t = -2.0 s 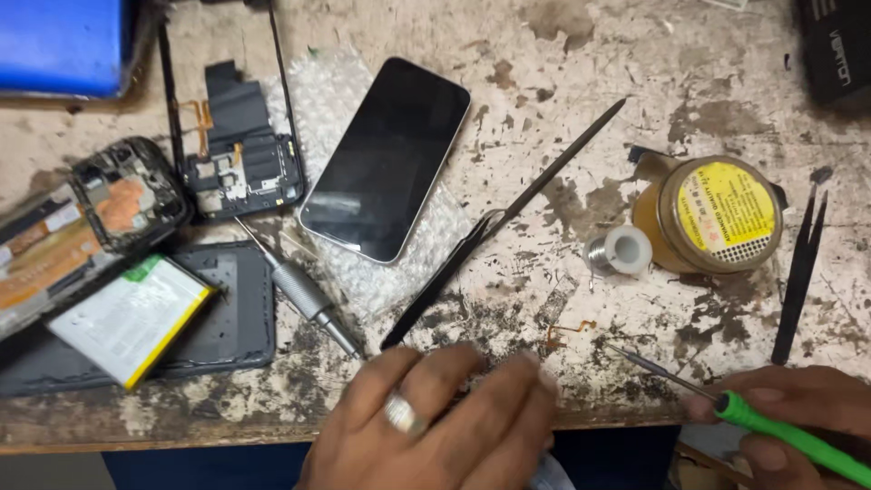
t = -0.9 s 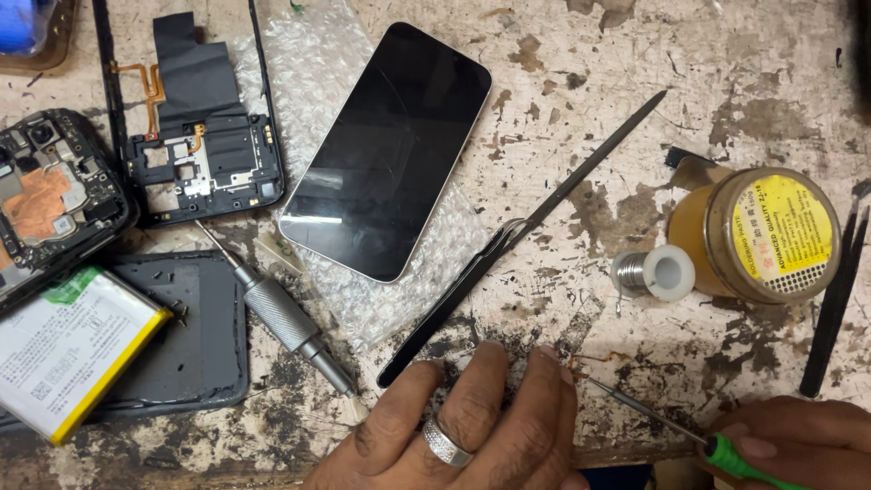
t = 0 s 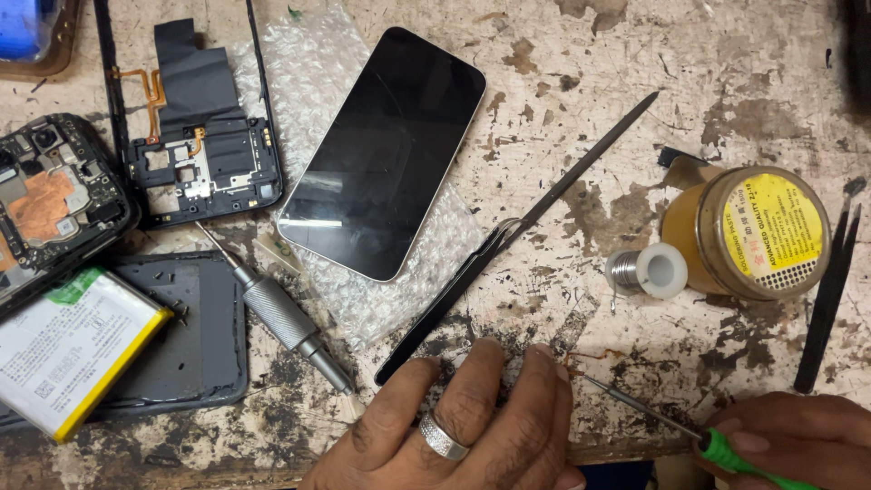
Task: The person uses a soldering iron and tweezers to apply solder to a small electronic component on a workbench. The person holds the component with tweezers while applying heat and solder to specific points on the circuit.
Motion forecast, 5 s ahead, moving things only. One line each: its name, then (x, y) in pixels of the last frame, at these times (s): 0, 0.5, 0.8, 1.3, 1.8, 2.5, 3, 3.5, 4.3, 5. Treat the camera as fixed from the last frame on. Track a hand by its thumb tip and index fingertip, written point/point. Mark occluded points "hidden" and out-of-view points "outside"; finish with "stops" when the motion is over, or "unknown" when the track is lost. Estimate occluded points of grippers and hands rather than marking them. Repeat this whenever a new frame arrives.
green-handled soldering iron: (719, 448) (720, 445) (720, 443) (717, 443) (720, 443) (711, 437) (709, 435) (709, 434) (714, 432) (714, 424)
left hand: (581, 488)/(542, 393) (590, 484)/(548, 390) (585, 481)/(546, 390) (585, 487)/(547, 393) (584, 485)/(545, 394) (579, 485)/(546, 391) (571, 485)/(544, 399) outside/(539, 408) outside/(541, 410) outside/(539, 399)
right hand: (741, 432)/(726, 429) (741, 434)/(727, 430) (742, 434)/(727, 430) (738, 429)/(727, 425) (746, 437)/(734, 430) (719, 460)/(734, 424) (724, 448)/(734, 428) (717, 447)/(733, 424) (730, 446)/(740, 426) (725, 425)/(736, 417)

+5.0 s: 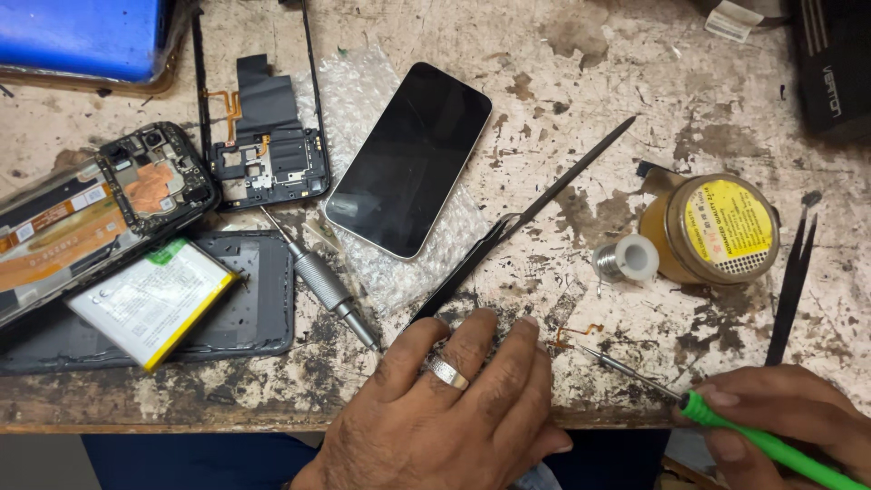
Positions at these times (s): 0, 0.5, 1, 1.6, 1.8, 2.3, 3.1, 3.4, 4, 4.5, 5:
green-handled soldering iron: (697, 408) (720, 374) (700, 370) (711, 376) (737, 389) (679, 403) (674, 402) stops
right hand: (707, 410)/(716, 401) (730, 392)/(738, 372) (713, 387)/(721, 363) (725, 390)/(728, 368) (752, 401)/(749, 387) (695, 411)/(704, 397) (687, 416)/(693, 398) (687, 418)/(692, 401) (682, 425)/(690, 412) stops

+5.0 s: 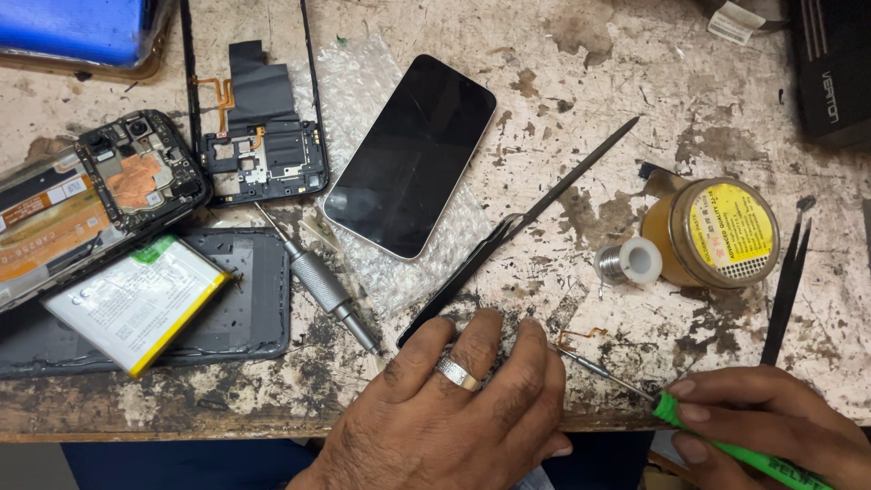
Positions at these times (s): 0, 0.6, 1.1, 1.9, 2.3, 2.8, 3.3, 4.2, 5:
right hand: (679, 429)/(685, 412) (677, 429)/(680, 416) (678, 426)/(685, 415) (676, 428)/(684, 415) (679, 427)/(685, 414) (669, 429)/(675, 413) (669, 433)/(674, 417) (664, 432)/(674, 416) (662, 437)/(669, 418)

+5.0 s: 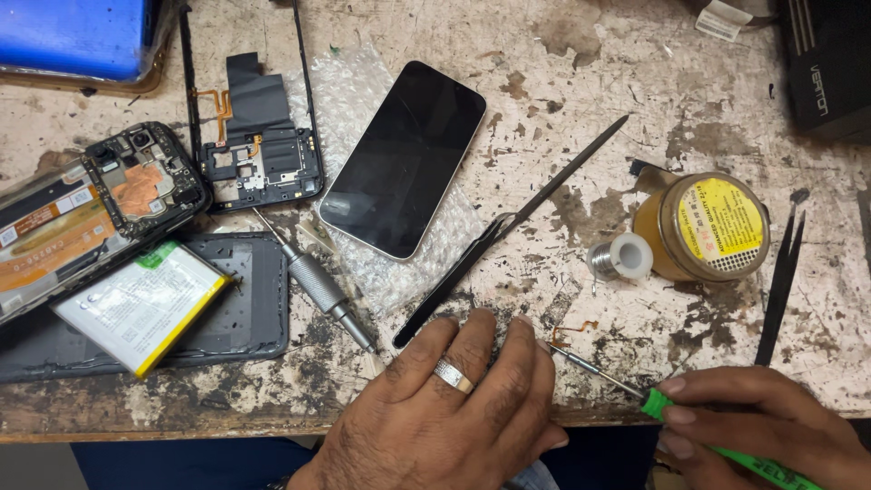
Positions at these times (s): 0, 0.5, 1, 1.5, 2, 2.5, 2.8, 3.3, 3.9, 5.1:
green-handled soldering iron: (656, 404) (701, 393) (669, 367) (681, 371) (680, 367) (666, 372) (667, 366) (666, 370) (670, 362) (689, 363)
left hand: (560, 445)/(534, 355) (570, 453)/(534, 362) (569, 448)/(529, 364) (506, 366)/(501, 322) (464, 312)/(470, 281) (492, 318)/(484, 293) (511, 303)/(500, 293) (534, 302)/(515, 289) (505, 296)/(486, 277) (536, 310)/(518, 285)
right hand: (666, 437)/(672, 417) (723, 394)/(718, 374) (700, 374)/(682, 358) (692, 373)/(667, 370) (707, 372)/(691, 355) (667, 350)/(638, 354) (672, 350)/(647, 358) (693, 371)/(677, 358) (682, 355)/(655, 352) (710, 357)/(670, 366)

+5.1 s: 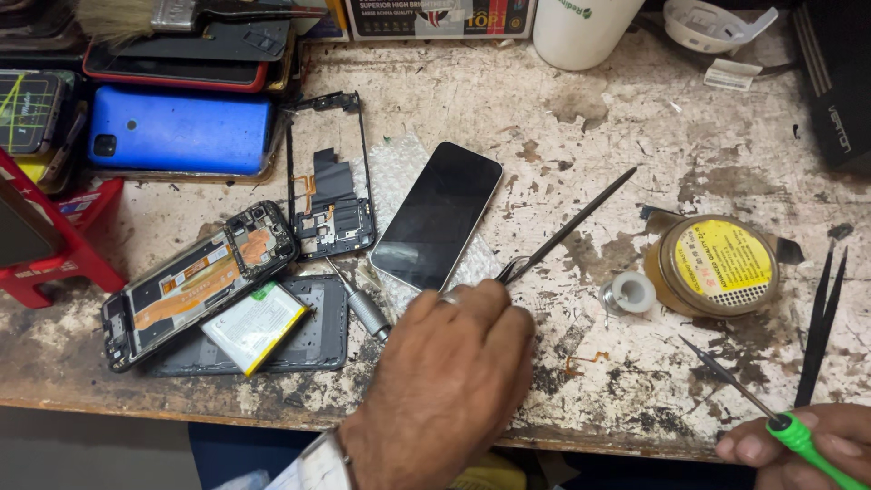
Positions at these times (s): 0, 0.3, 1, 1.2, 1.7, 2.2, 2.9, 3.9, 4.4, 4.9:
green-handled soldering iron: (791, 431) (799, 432) (784, 426) (784, 429) (794, 434) (789, 437) (793, 440) (817, 445) (828, 456) (856, 470)
black curved-tip tweezers: (506, 275) (506, 275) (506, 275) (506, 275) (506, 275) (506, 275) (487, 298) (467, 354) (490, 358) (493, 361)
left hand: (526, 343)/(512, 322) (504, 332)/(494, 311) (496, 351)/(504, 321) (502, 361)/(512, 333) (529, 333)/(513, 319) (529, 335)/(517, 319) (486, 319)/(454, 303) (460, 385)/(457, 355) (485, 384)/(475, 354) (492, 387)/(486, 358)
right hand: (819, 426)/(766, 434) (845, 434)/(792, 445) (819, 418)/(773, 433) (810, 425)/(764, 447) (825, 430)/(770, 438) (828, 433)/(772, 439) (825, 433)/(774, 445) (860, 437)/(816, 455) (847, 446)/(794, 449) outside/(840, 469)

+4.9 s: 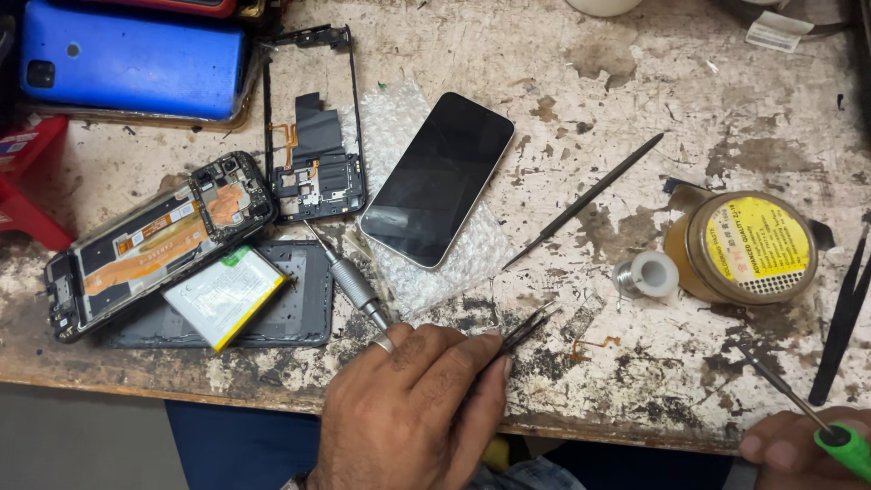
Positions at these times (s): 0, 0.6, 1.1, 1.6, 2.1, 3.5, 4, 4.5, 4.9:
green-handled soldering iron: (844, 445) (852, 451) (853, 458) (865, 472) (864, 478) (851, 479) (852, 483) (849, 485) (847, 488)
black curved-tip tweezers: (505, 347) (504, 349) (524, 360) (538, 369) (523, 358) (517, 363) stops
left hand: (499, 371)/(493, 339) (494, 373)/(492, 340) (508, 384)/(511, 358) (526, 392)/(528, 365) (513, 381)/(505, 357) stops
right hand: (854, 471)/(829, 444) (853, 466)/(817, 460) outside/(835, 467) outside/(837, 473) outside/(838, 477) outside/(828, 485) (828, 485)/(801, 482) outside outside

